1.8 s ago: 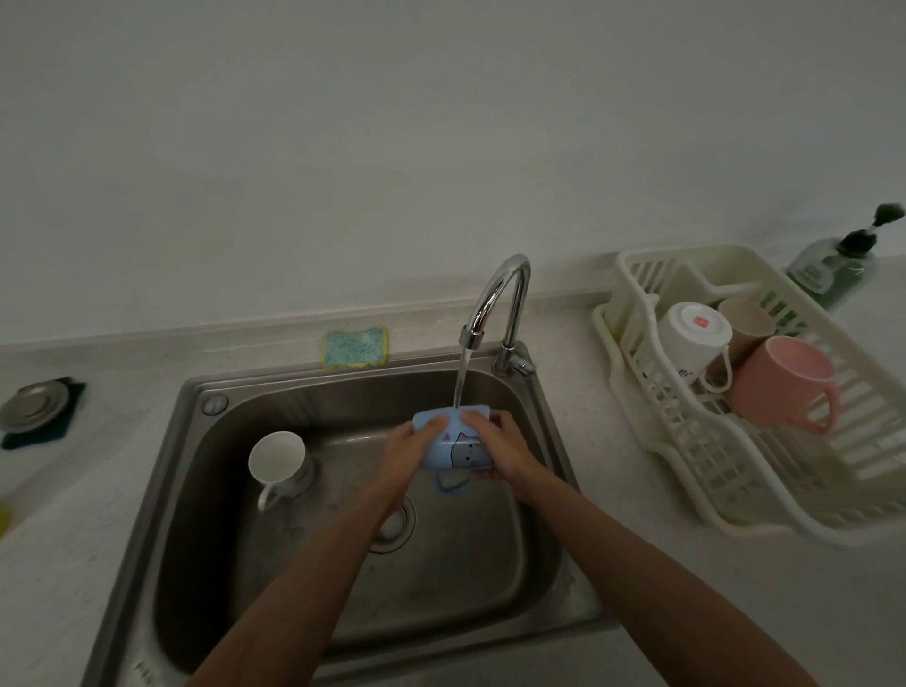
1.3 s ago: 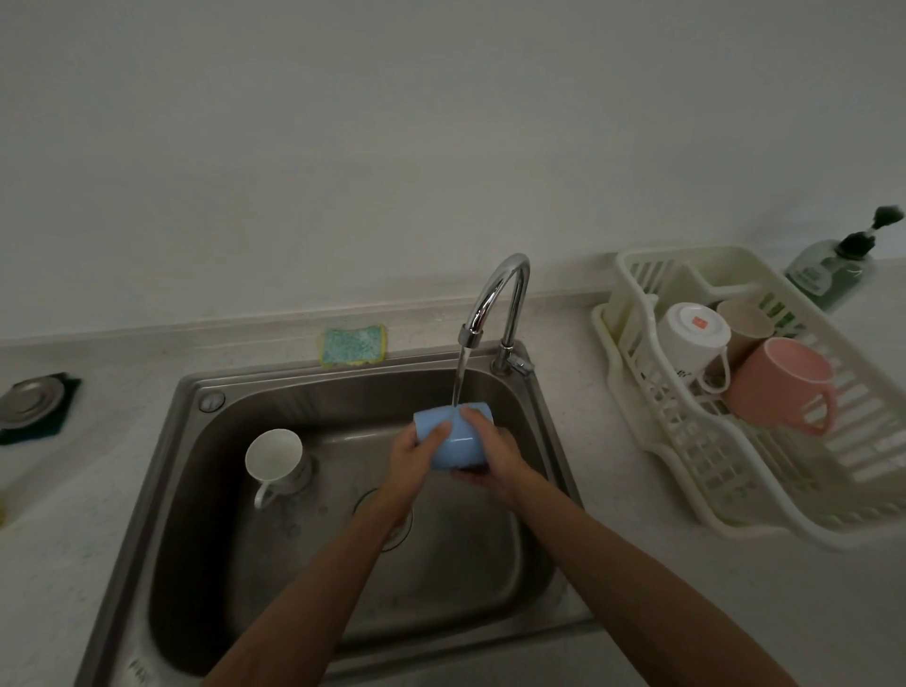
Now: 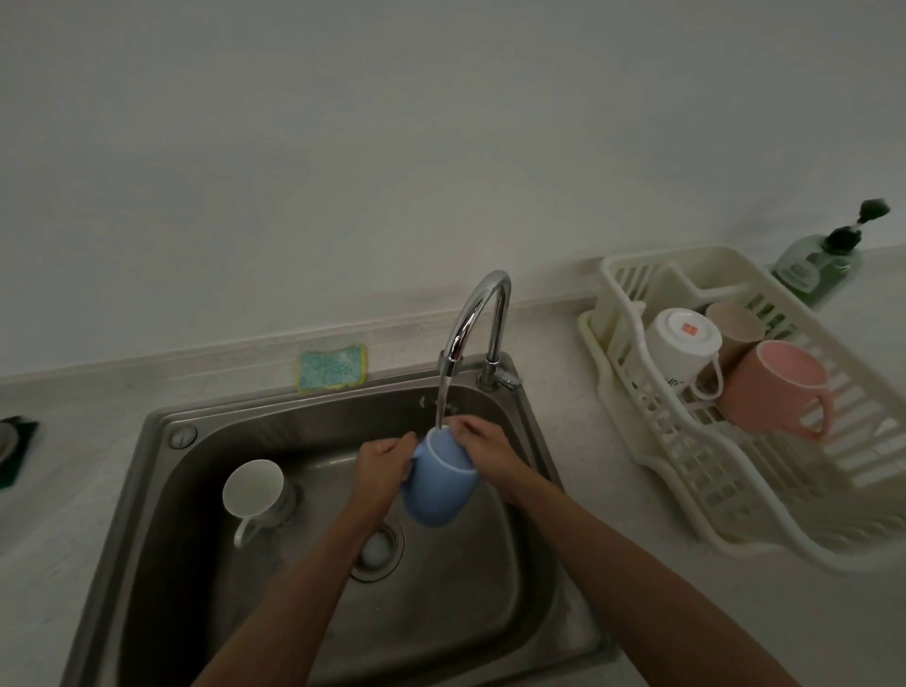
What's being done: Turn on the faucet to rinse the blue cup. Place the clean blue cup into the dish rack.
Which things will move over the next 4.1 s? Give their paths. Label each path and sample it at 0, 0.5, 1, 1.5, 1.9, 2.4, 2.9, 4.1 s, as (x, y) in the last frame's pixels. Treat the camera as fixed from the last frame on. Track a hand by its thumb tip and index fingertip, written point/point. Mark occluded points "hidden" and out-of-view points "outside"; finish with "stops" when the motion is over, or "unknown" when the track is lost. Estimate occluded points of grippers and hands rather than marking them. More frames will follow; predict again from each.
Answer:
blue mug: (440, 477) (433, 468) (437, 457) (423, 467) (434, 475) (433, 463) (427, 458) (502, 450)
left hand: (412, 439)/(416, 464) (396, 445)/(403, 460) (403, 468)/(414, 475) (397, 475)/(406, 504) (415, 477)/(417, 508) (415, 468)/(418, 499) (390, 476)/(391, 515) (510, 537)/(486, 443)
right hand: (448, 423)/(443, 423) (467, 439)/(453, 445) (460, 464)/(465, 457) (446, 461)/(451, 462) (489, 421)/(482, 420) (506, 394)/(501, 374) (466, 452)/(449, 463) (462, 465)/(515, 418)

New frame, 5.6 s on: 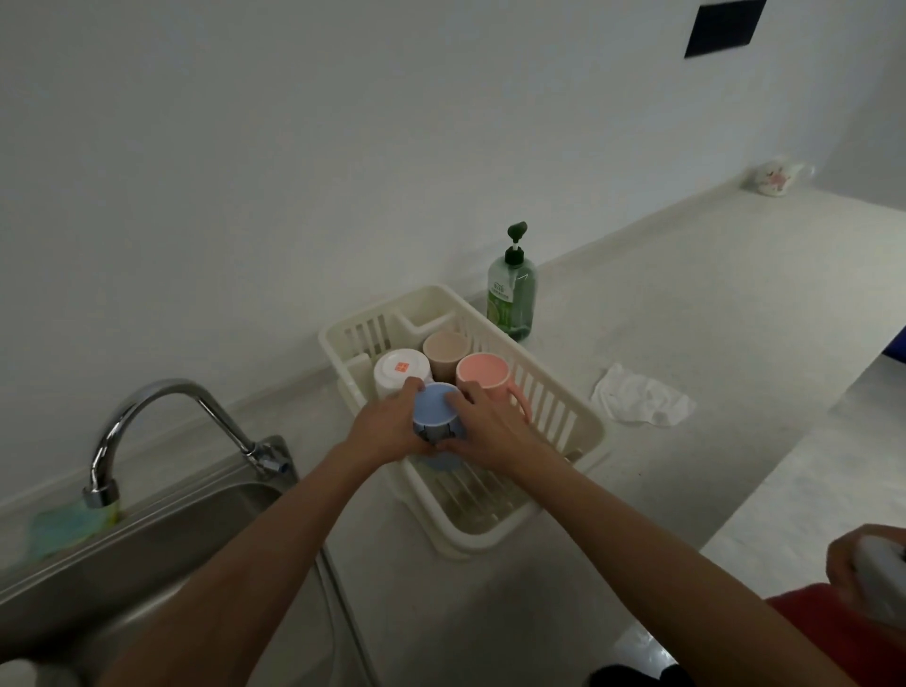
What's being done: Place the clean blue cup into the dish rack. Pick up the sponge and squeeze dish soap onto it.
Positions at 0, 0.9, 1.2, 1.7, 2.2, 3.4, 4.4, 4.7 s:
blue mug: (439, 421) (463, 414) (463, 414) (463, 414) hidden hidden hidden hidden
green and yellow sponge: (71, 527) (71, 527) (71, 527) (66, 524) outside outside outside outside
left hand: (444, 447)/(422, 386) (166, 591)/(167, 574) (6, 651)/(0, 637) (19, 551)/(22, 560) outside outside unknown
right hand: (440, 443)/(449, 398) (185, 543)/(200, 534) (67, 612)/(77, 604) (95, 517)/(97, 524) outside outside outside outside

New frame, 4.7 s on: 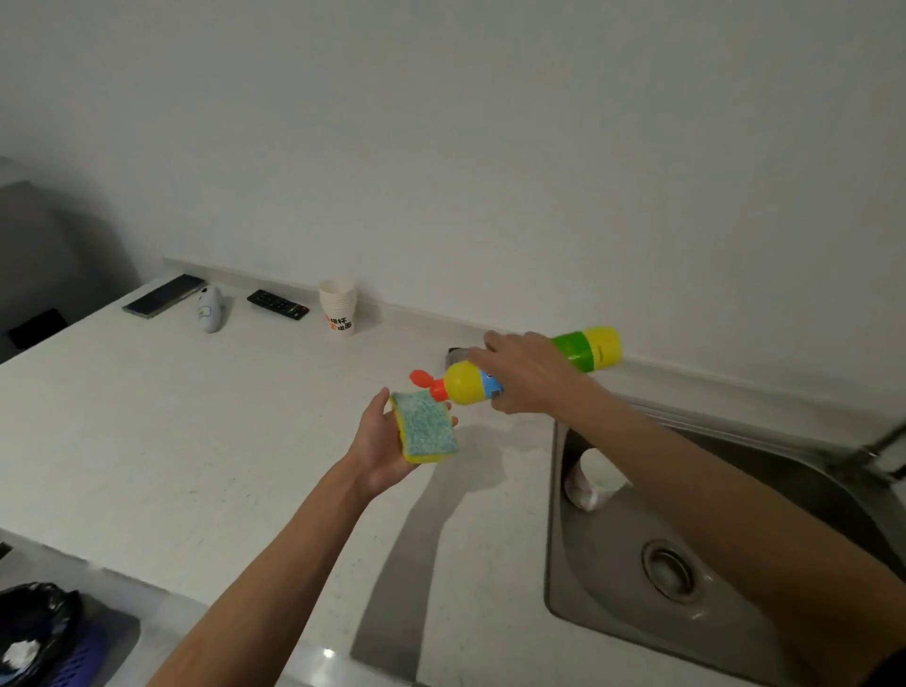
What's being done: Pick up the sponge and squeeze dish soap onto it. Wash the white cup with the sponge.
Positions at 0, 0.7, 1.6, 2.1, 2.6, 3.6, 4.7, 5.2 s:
white mug with black lettering: (593, 480) (593, 480) (593, 480) (593, 480) (593, 480) (593, 480) (593, 480) (626, 494)
green and yellow sponge: (423, 426) (452, 444) (446, 437) (448, 439) (435, 434) (422, 426) (709, 490) (748, 496)
yellow dish soap bottle with red cap: (524, 365) (526, 339) (547, 378) (542, 379) (541, 391) (469, 384) (459, 380) (459, 380)
left hand: (390, 391)/(434, 401) (410, 404)/(458, 420) (402, 395)/(453, 410) (404, 394)/(458, 410) (389, 396)/(446, 413) (392, 387)/(436, 406) (637, 470)/(644, 478) (627, 492)/(614, 500)
right hand: (493, 392)/(472, 353) (507, 372)/(470, 356) (514, 413)/(485, 372) (509, 410)/(485, 380) (486, 409)/(494, 358) (456, 371)/(460, 326) (726, 493)/(723, 493) (768, 494)/(750, 495)

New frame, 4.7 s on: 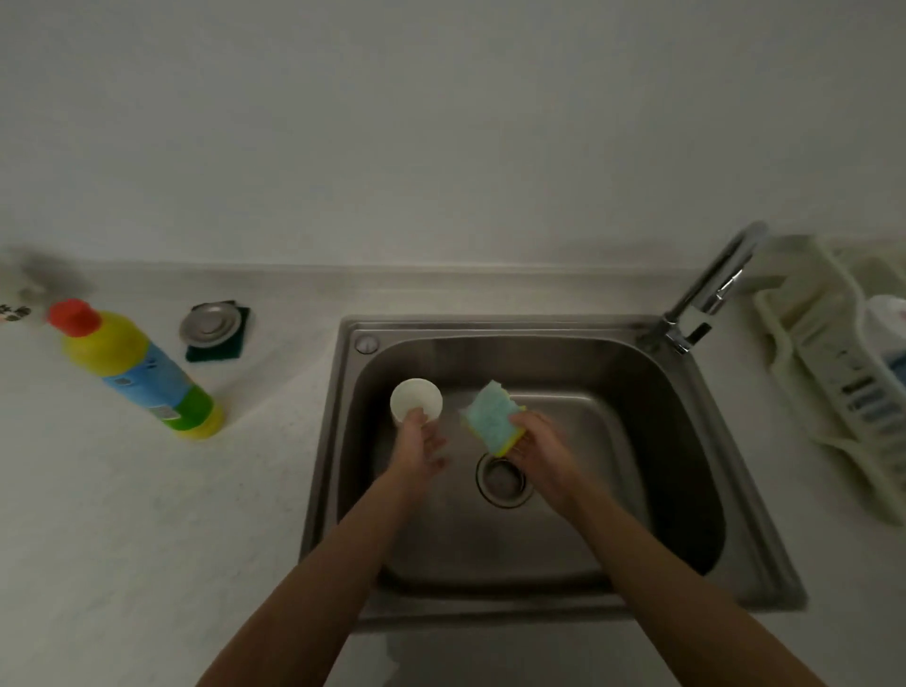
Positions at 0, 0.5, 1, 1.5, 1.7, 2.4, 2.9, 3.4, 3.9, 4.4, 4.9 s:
white mug with black lettering: (416, 405) (441, 424) (462, 434) (487, 434) (475, 438) (446, 468) (479, 480) (500, 484) (495, 460) (490, 459) (489, 476)
green and yellow sponge: (494, 418) (542, 408) (502, 406) (526, 410) (521, 415) (470, 455) (491, 442) (514, 443) (517, 430) (503, 424) (503, 452)
left hand: (425, 412)/(438, 416) (436, 426)/(431, 434) (454, 393)/(451, 421) (472, 387)/(466, 412) (464, 385)/(456, 409) (436, 417)/(428, 442) (455, 429)/(447, 448) (474, 433)/(470, 450) (480, 421)/(474, 447) (465, 414)/(464, 437) (465, 423)/(462, 440)
right hand: (507, 420)/(507, 418) (555, 405)/(545, 404) (503, 406)/(519, 427) (525, 402)/(541, 417) (522, 413)/(523, 429) (500, 458)/(482, 457) (533, 434)/(482, 441) (556, 439)/(508, 441) (528, 421)/(534, 416) (504, 426)/(513, 430) (527, 453)/(493, 438)

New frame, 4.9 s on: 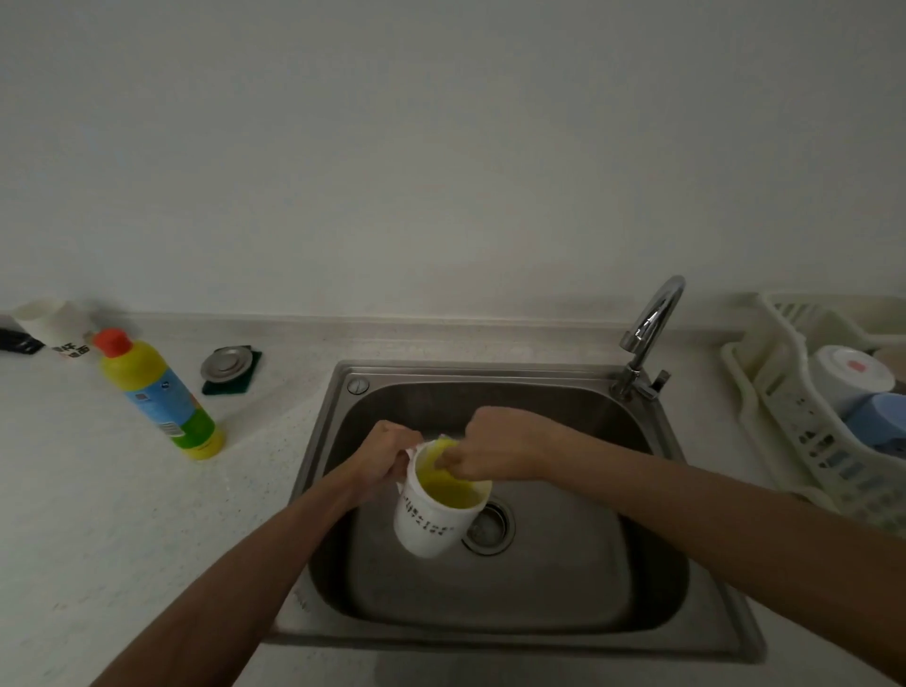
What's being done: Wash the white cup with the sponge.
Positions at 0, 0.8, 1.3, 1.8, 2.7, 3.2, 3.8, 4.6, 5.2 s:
white mug with black lettering: (440, 500) (453, 494) (436, 495) (425, 488) (425, 470) (425, 465) (421, 466) (429, 449) (435, 453)
green and yellow sponge: (446, 472) (471, 467) (452, 451) (466, 482) (436, 444) (441, 427) (439, 442) (452, 426) (460, 435)
left hand: (420, 447)/(410, 458) (430, 446)/(422, 462) (425, 446)/(418, 465) (409, 437)/(404, 456) (398, 416)/(391, 439) (402, 417)/(399, 439) (407, 422)/(405, 444) (397, 414)/(394, 441) (417, 423)/(423, 446)
right hand: (467, 473)/(439, 460) (515, 473)/(482, 467) (459, 448)/(464, 446) (485, 472)/(476, 481) (448, 487)/(435, 438) (434, 458)/(438, 414) (433, 495)/(435, 471) (439, 434)/(451, 432) (437, 445)/(463, 431)

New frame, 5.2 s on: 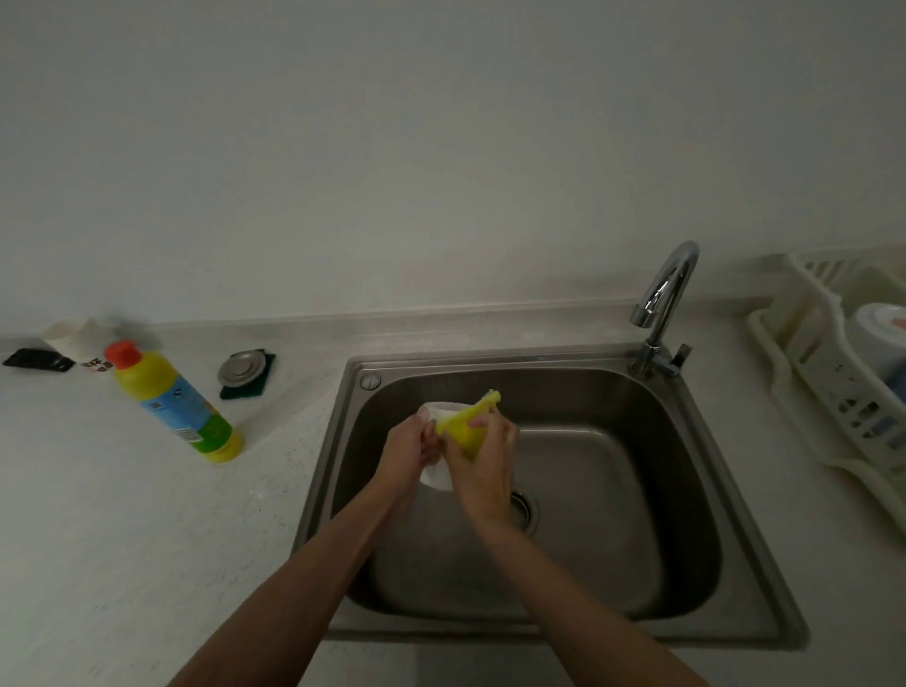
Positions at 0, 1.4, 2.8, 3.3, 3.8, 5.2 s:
white mug with black lettering: (443, 445) (452, 425) (471, 414) (471, 457) (484, 446) (463, 423)
green and yellow sponge: (469, 425) (473, 429) (492, 452) (512, 419) (499, 410) (478, 427)
left hand: (424, 415)/(430, 438) (421, 397)/(422, 423) (428, 392)/(422, 413) (430, 416)/(419, 437) (434, 423)/(452, 439) (467, 437)/(467, 458)
right hand: (445, 436)/(471, 420) (448, 432)/(483, 404) (472, 455)/(507, 425) (503, 420)/(488, 431) (505, 418)/(504, 417) (465, 431)/(466, 403)

